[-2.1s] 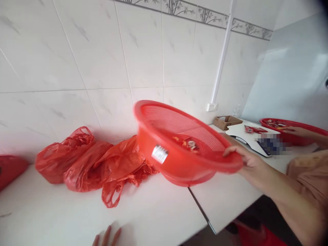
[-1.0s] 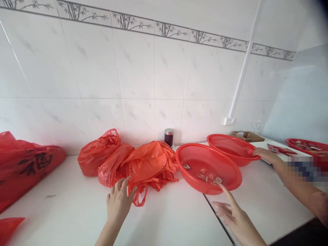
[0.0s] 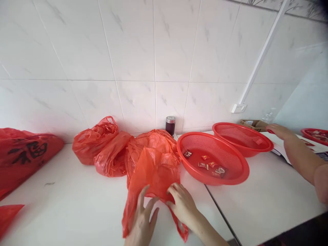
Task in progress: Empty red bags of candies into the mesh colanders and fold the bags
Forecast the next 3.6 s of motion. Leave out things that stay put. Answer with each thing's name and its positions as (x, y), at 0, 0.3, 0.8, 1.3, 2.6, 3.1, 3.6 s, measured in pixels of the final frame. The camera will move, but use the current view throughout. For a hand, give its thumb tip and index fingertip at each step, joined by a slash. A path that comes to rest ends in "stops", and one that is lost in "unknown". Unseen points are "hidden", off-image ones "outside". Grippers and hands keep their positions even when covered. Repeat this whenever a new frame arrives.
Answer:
red plastic bag: (153, 184) (155, 179) (164, 221) (166, 214) hidden hidden (178, 205)
left hand: (153, 206)/(157, 196) (135, 191)/(139, 180) (141, 197)/(141, 206) (161, 207)/(164, 204) unknown
right hand: (171, 199)/(167, 197) (184, 187)/(182, 190) (195, 238)/(183, 231) (189, 231)/(184, 241) (190, 160)/(185, 152) (208, 177)/(200, 161) (201, 161)/(200, 158)

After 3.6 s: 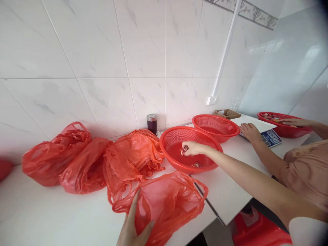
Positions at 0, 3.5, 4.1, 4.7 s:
red plastic bag: (165, 205) (117, 231) (146, 209) (134, 239)
right hand: (184, 155)/(183, 153) (163, 157)/(155, 144) (159, 155)/(148, 144) (97, 194)/(82, 179)

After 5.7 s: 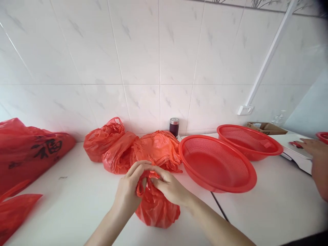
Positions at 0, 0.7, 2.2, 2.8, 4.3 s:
red plastic bag: (156, 205) (158, 204) (159, 208) (165, 213) (170, 208)
left hand: (140, 180)/(150, 172) (105, 200)/(115, 202) (143, 208)/(149, 199) (147, 211)/(155, 201) (165, 215)/(168, 201)
right hand: (150, 177)/(144, 169) (183, 170)/(186, 179) (173, 187)/(177, 185) (178, 193)/(178, 194) (182, 180)/(187, 187)

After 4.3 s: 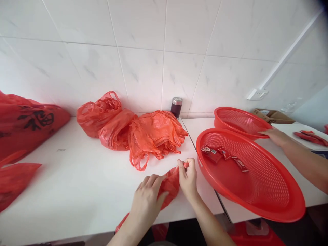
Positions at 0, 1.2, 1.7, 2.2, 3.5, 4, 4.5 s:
red plastic bag: (167, 188) outside outside outside outside stops
red plastic bag: hidden hidden hidden (151, 136) (156, 159) (154, 181) (157, 194)
left hand: (161, 191)/(165, 179) (13, 179)/outside unknown
right hand: (181, 161)/(185, 167) (171, 171)/(173, 167) (170, 171)/(172, 169) (165, 162)/(164, 162) (154, 197)/(148, 198) (165, 181)/(163, 183) (165, 206)/(164, 199)

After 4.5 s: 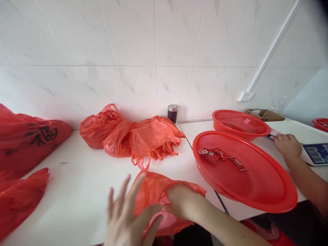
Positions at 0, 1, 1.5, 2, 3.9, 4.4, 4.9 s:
red plastic bag: (159, 198) (150, 207) (155, 202) (160, 197) (162, 202) (152, 176) (144, 192)
left hand: (147, 206)/(150, 204) (120, 196)/(129, 177) unknown
right hand: (167, 209)/(166, 203) (179, 227)/(157, 190) (211, 165)/(203, 150) (212, 151)/(207, 146) (178, 182)/(161, 180) (199, 135)/(196, 130) (141, 155)/(146, 148)

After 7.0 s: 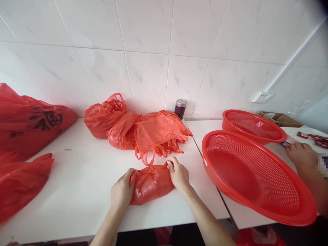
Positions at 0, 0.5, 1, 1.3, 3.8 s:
red plastic bag: (152, 183) (152, 183) (148, 184) (148, 184) outside
left hand: (132, 177)/(135, 175) (135, 174)/(137, 173) (127, 184)/(130, 183) (125, 178)/(125, 177) outside

